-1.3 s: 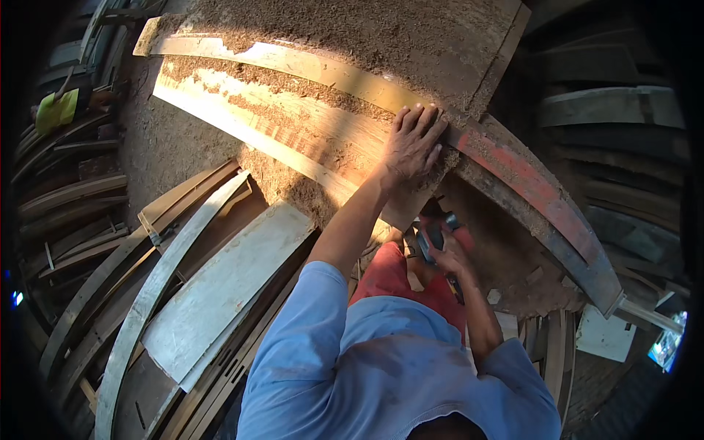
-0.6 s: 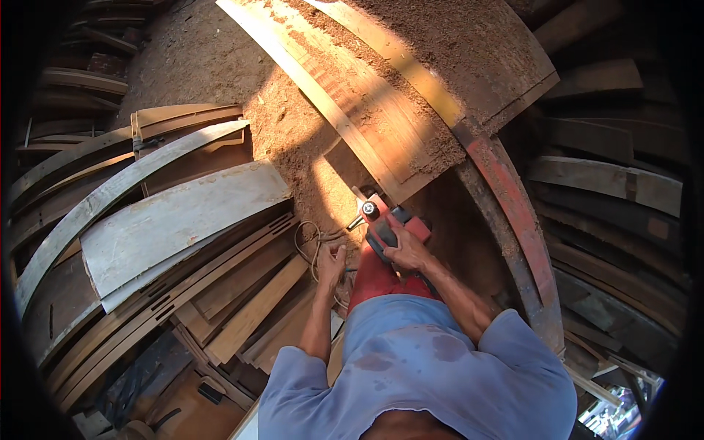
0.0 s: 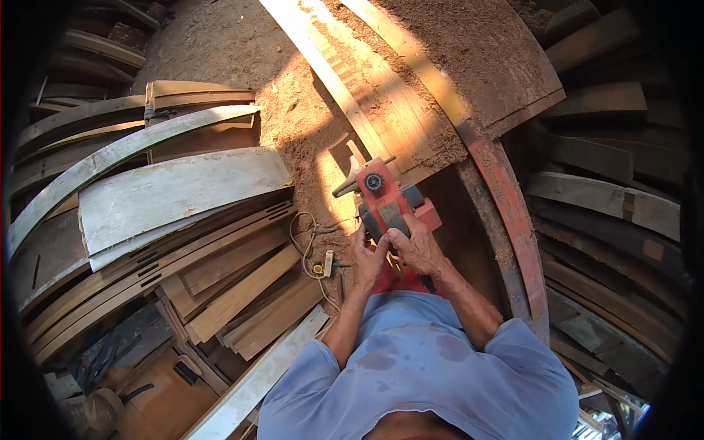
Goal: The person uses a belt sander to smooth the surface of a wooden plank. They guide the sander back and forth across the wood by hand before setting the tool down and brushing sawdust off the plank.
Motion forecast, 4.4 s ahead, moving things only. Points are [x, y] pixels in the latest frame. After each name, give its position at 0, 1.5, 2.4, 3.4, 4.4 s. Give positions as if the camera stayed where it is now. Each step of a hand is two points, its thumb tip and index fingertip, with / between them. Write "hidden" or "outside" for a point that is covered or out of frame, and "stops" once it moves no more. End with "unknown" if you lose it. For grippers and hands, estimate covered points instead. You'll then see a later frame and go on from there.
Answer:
red electric planer / sander: [388, 202] [361, 140] [389, 192] [330, 134] [396, 205]
left hand: [389, 235]/[368, 220] [360, 169]/[347, 160] [388, 223]/[377, 206] [302, 162]/[303, 157] [391, 230]/[380, 214]
right hand: [389, 231]/[394, 231] [359, 159]/[366, 169] [392, 218]/[400, 221] [322, 165]/[338, 162] [398, 237]/[405, 235]

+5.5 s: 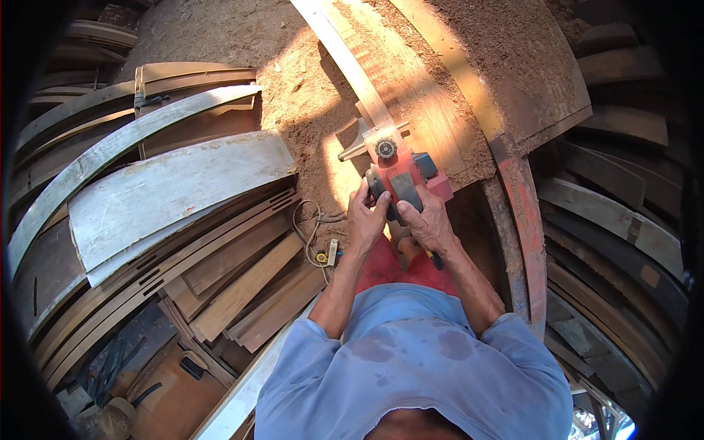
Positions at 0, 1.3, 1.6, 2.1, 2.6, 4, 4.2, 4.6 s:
red electric planer / sander: [399, 173] [406, 193] [415, 211] [392, 156] [357, 91] outside outside outside
left hand: [389, 194]/[379, 179] [400, 216]/[380, 194] [407, 230]/[391, 212] [383, 175]/[376, 161] [348, 116]/[339, 105] outside outside outside
right hand: [399, 204]/[405, 200] [408, 227]/[411, 222] [417, 248]/[422, 239] [389, 185]/[396, 183] [353, 105]/[363, 118] outside outside outside

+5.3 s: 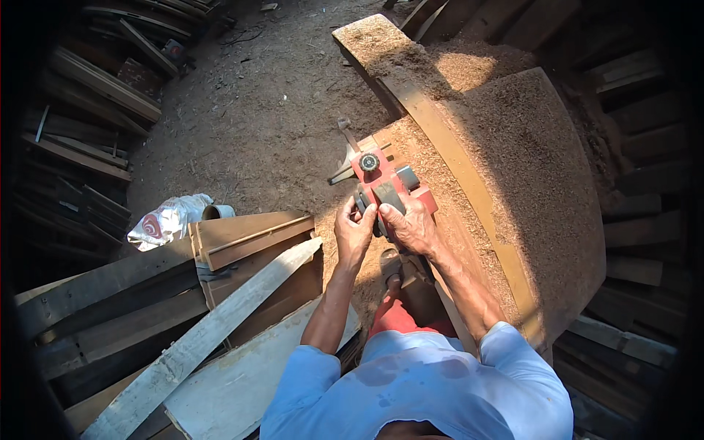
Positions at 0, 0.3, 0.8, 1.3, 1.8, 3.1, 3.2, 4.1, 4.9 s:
red electric planer / sander: [385, 186] [405, 230] [368, 163] [344, 193] [388, 278] [439, 356] [439, 359] [473, 385] hidden
left hand: [375, 207]/[366, 194] [397, 254]/[383, 237] [356, 181]/[352, 173] [327, 213]/[324, 207] [372, 183]/[362, 182] [454, 345]/[451, 344] [457, 367]/[455, 368] [522, 336]/[541, 323] [512, 350]/[536, 345]
right hand: [382, 208]/[390, 209] [406, 260]/[410, 252] [361, 177]/[368, 182] [332, 222]/[349, 215] [369, 302]/[385, 298] [426, 363]/[428, 361] [427, 366]/[431, 362] [476, 384]/[473, 382] [470, 359]/[467, 358]

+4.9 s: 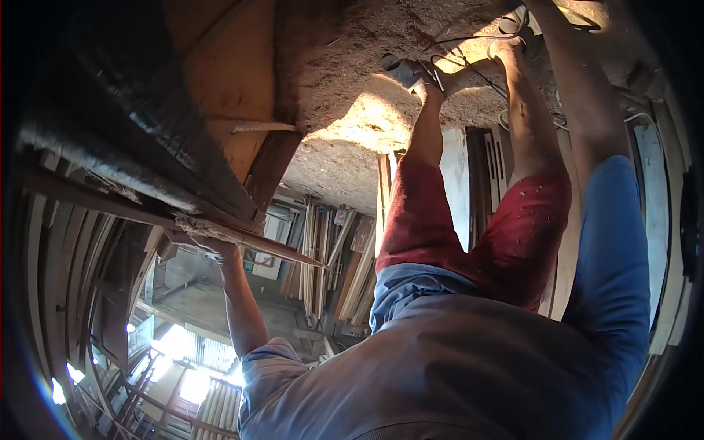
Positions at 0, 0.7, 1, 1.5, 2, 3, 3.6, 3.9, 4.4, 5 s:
left hand: [233, 227]/[180, 221] [219, 233]/[173, 226] [204, 222]/[169, 210] [205, 175]/[173, 173] [257, 427]/[263, 433] [298, 419]/[303, 418] [303, 416]/[308, 414] [277, 354]/[286, 348] [339, 191]/[346, 189] [428, 247]/[435, 238]
right hand: outside outside [516, 80]/[524, 69] [485, 165]/[497, 156] [493, 166]/[504, 150] [440, 145]/[460, 133] [412, 129]/[431, 113] [411, 138]/[428, 127] [249, 155]/[200, 125] [305, 178]/[239, 174]

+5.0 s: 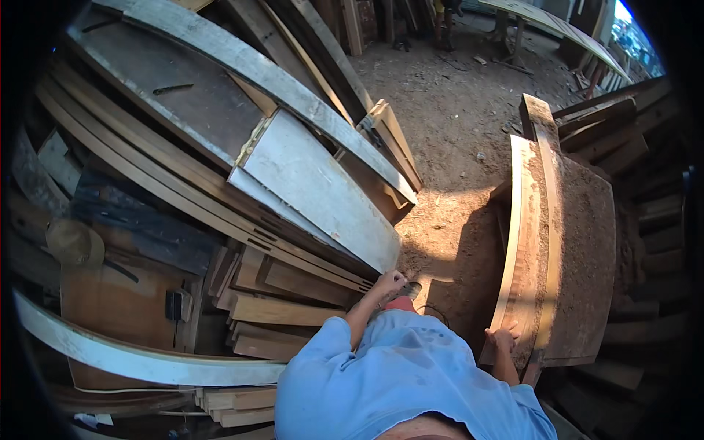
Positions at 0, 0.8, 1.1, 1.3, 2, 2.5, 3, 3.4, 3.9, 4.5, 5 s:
small rectangular wooden block: [223, 271] [223, 271] [229, 277] [226, 284] [348, 292] [483, 249] [515, 203] [506, 205] [523, 197] [503, 142] [528, 218]
left hand: [403, 281]/[400, 281] [232, 283]/[240, 285] [225, 291]/[231, 290] [222, 294]/[226, 295] [323, 304]/[326, 304] [439, 240]/[453, 237] [471, 202]/[493, 206] [481, 223]/[478, 220] [499, 215]/[491, 210] [493, 138]/[490, 142] [496, 224]/[489, 219]
right hand: [487, 331]/[518, 321] [495, 335]/[500, 337] [503, 336]/[507, 340] [503, 337]/[507, 339] [490, 310]/[504, 314] [515, 307]/[523, 306] [549, 275]/[560, 277] [548, 261]/[560, 268] [547, 265]/[558, 271] [545, 267]/[558, 271] [546, 259]/[560, 265]

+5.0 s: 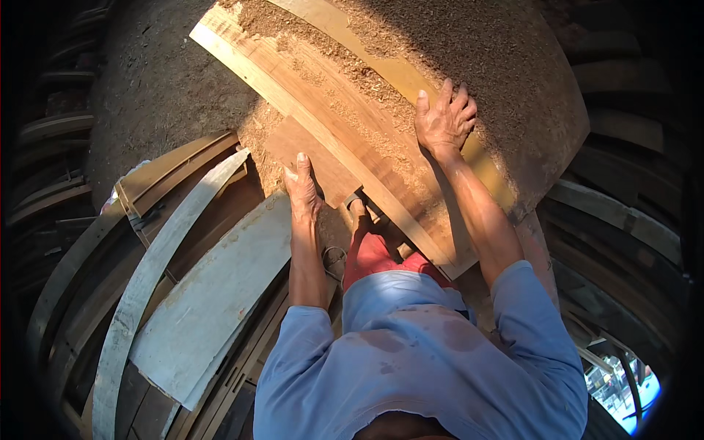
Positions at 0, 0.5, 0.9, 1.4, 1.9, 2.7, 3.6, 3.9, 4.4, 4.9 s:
small rectangular wooden block: [313, 163] [417, 262] [389, 234] [288, 133] [268, 155] [346, 255] [297, 343] [272, 362] [260, 371] hidden
left hand: [304, 153]/[295, 141] [416, 265]/[400, 249] [388, 232]/[373, 216] [274, 117]/[272, 113] [247, 151]/[258, 143] [331, 256]/[340, 245] [298, 356]/[296, 349] [277, 377]/[278, 370] [271, 346]/[274, 336] [332, 265]/[335, 270]
right hand: [421, 96]/[450, 81] [417, 94]/[444, 78] [415, 92]/[444, 77] [427, 101]/[451, 83] [428, 99]/[450, 82] [407, 207]/[411, 176] [438, 175]/[427, 148] [438, 175]/[435, 145] [432, 183]/[440, 163] [457, 228]/[465, 208]

